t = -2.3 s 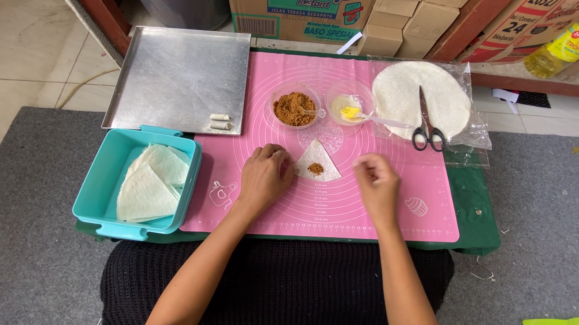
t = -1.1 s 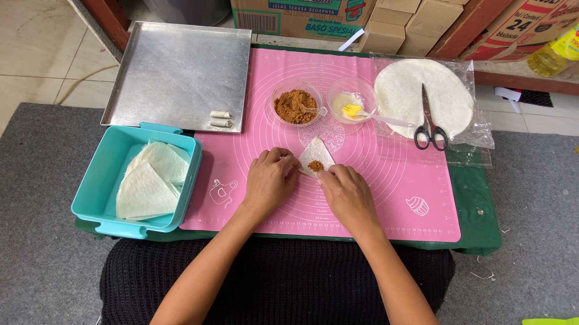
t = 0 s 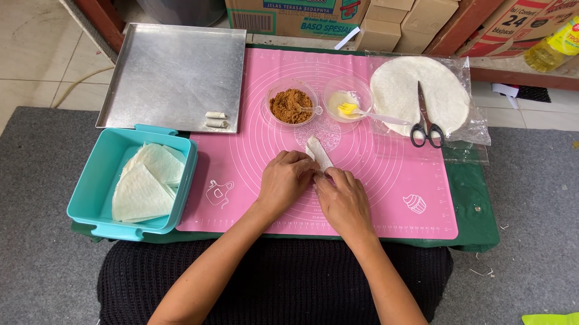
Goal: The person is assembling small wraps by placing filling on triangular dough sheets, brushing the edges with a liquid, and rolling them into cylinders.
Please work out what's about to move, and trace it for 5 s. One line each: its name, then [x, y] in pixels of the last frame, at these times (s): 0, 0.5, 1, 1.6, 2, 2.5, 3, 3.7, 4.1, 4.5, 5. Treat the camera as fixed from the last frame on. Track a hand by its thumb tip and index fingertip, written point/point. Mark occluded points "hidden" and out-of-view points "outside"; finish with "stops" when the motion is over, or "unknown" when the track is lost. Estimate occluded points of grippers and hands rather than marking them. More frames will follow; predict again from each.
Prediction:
left hand: [310, 170]/[313, 169] [311, 171]/[314, 170] [311, 171]/[317, 150] [303, 168]/[307, 158] [304, 169]/[310, 158] stops
right hand: [319, 187]/[316, 181] [317, 187]/[315, 181] [321, 185]/[318, 178] [324, 187]/[315, 174] [324, 189]/[315, 175] [325, 190]/[316, 176] [338, 176]/[343, 173] [330, 172]/[327, 173] [319, 169]/[318, 171] [331, 172]/[327, 173] [321, 171]/[319, 171]

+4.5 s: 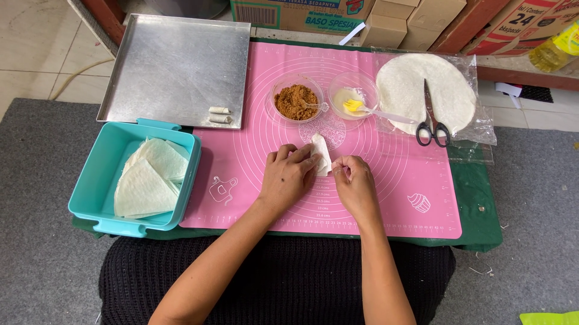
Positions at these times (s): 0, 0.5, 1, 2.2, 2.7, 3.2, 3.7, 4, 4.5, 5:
left hand: [312, 168]/[318, 157] [314, 170]/[318, 158] [311, 170]/[317, 158] [312, 168]/[315, 155] [312, 169]/[318, 161] [311, 170]/[318, 161] [308, 173]/[318, 166] [306, 174]/[318, 167] [308, 181]/[319, 163] [303, 181]/[317, 166]
right hand: [336, 170]/[332, 171] [326, 168]/[324, 168] [324, 169]/[322, 168] [330, 162]/[328, 155] [328, 162]/[324, 154] [329, 162]/[326, 152] [328, 162]/[325, 153] [328, 161]/[325, 152] [326, 164]/[321, 159] [324, 178]/[321, 173]

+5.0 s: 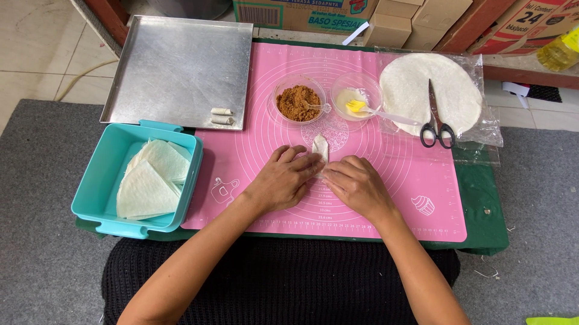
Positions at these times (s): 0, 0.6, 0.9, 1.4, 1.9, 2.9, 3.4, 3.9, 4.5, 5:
left hand: [305, 183]/[319, 168] [316, 181]/[321, 167] [315, 175]/[321, 168] [315, 173]/[319, 166] [313, 170]/[320, 164] [314, 173]/[316, 167] [315, 169]/[315, 165] stops
right hand: [326, 180]/[323, 175] [326, 174]/[328, 173] [322, 180]/[325, 172] [327, 172]/[327, 169] [329, 170]/[328, 165] stops

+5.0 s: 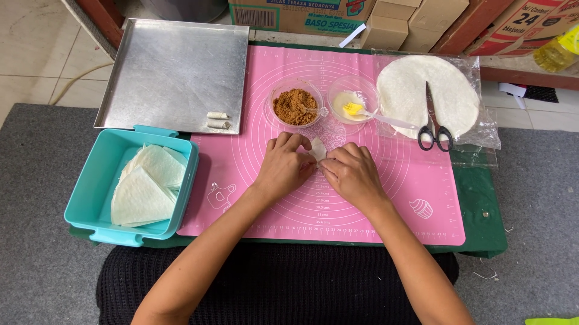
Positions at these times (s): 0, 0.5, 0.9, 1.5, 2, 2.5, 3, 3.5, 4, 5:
left hand: [312, 167]/[311, 164] [312, 166]/[312, 161] [311, 164]/[311, 160] [309, 161]/[310, 157] [310, 160]/[313, 153] [310, 156]/[313, 151] [307, 153]/[311, 149] [309, 161]/[311, 157] [312, 158]/[311, 156] [311, 154]/[310, 152]
right hand: [326, 167]/[324, 166] [326, 167]/[323, 163] [325, 166]/[322, 163] [326, 160]/[323, 158] [323, 159]/[323, 157] [324, 155]/[322, 152] [324, 153]/[323, 151] [324, 163]/[326, 162] [324, 161]/[322, 156] [324, 154]/[323, 151]

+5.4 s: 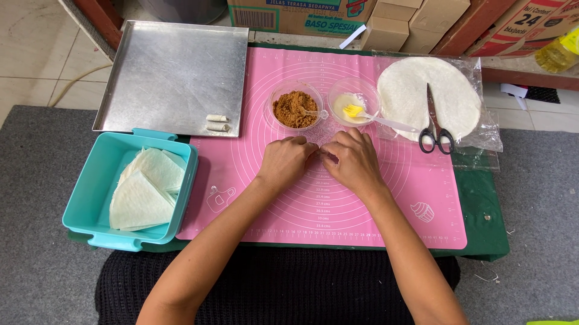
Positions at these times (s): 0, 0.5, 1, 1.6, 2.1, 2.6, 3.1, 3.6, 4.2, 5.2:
triangular dough sheet with brown filling: [319, 150] [320, 147] [320, 145] [319, 145] [319, 149] [259, 123] [221, 100] [217, 101] [218, 105] [209, 104]
left hand: [309, 154]/[310, 155] [307, 151]/[310, 152] [308, 151]/[308, 152] [309, 152]/[308, 153] [306, 154]/[308, 144] [246, 123]/[251, 117] [212, 104]/[217, 97] [208, 104]/[213, 99] [206, 105]/[213, 102] [175, 103]/[180, 98]
right hand: [324, 157]/[325, 153] [324, 151]/[325, 148] [325, 150]/[326, 147] [323, 152]/[327, 152] [322, 157]/[327, 152] [259, 129]/[266, 122] [223, 106]/[230, 101] [219, 103]/[224, 99] [224, 106]/[227, 100] [202, 119]/[199, 109]

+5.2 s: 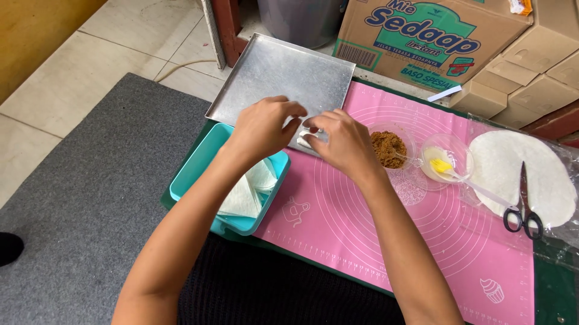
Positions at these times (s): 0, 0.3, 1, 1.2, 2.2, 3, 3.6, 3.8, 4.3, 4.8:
plain triangular dough sheet: hidden hidden [237, 186] [236, 186] [341, 185] [393, 207] [391, 201] [380, 204] stops
left hand: [296, 122]/[299, 118] [234, 166]/[236, 159] [229, 179]/[231, 171] [230, 178]/[230, 170] [341, 178]/[345, 174] [367, 215]/[378, 215] [388, 202]/[390, 179] [375, 196]/[371, 177] [367, 205]/[376, 183] [368, 203]/[373, 183]
right hand: [309, 139]/[308, 131] [269, 170]/[269, 171] [243, 171]/[241, 168] [243, 169]/[241, 167] [361, 179]/[361, 170] [404, 204]/[399, 195] [392, 207]/[390, 198] [377, 210]/[383, 195] [398, 214]/[401, 205] [383, 220]/[384, 209]

